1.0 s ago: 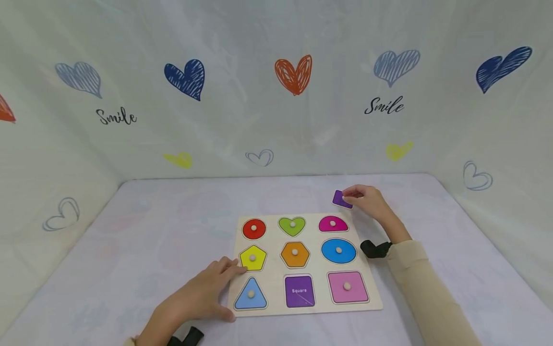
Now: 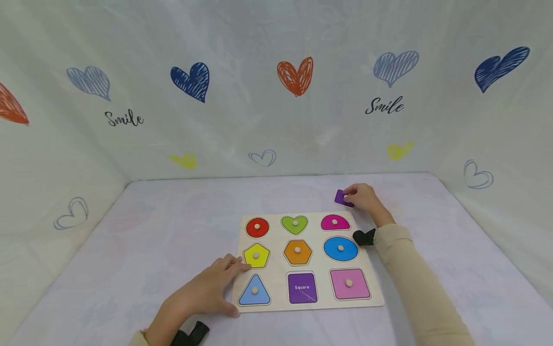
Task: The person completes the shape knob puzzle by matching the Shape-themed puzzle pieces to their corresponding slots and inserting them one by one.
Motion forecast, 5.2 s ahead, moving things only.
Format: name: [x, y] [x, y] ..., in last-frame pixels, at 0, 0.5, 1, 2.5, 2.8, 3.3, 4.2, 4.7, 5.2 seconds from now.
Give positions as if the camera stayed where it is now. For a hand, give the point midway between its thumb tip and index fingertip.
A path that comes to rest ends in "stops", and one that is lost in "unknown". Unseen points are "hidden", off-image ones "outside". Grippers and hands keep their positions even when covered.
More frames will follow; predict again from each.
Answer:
purple square puzzle piece: [345, 198] [345, 198] [346, 196] [329, 232] [323, 242] [315, 254] [303, 276] [301, 287] hidden
right hand: [344, 196] [345, 197] [347, 194] [330, 234] [323, 244] [314, 257] [301, 280] [299, 292] unknown

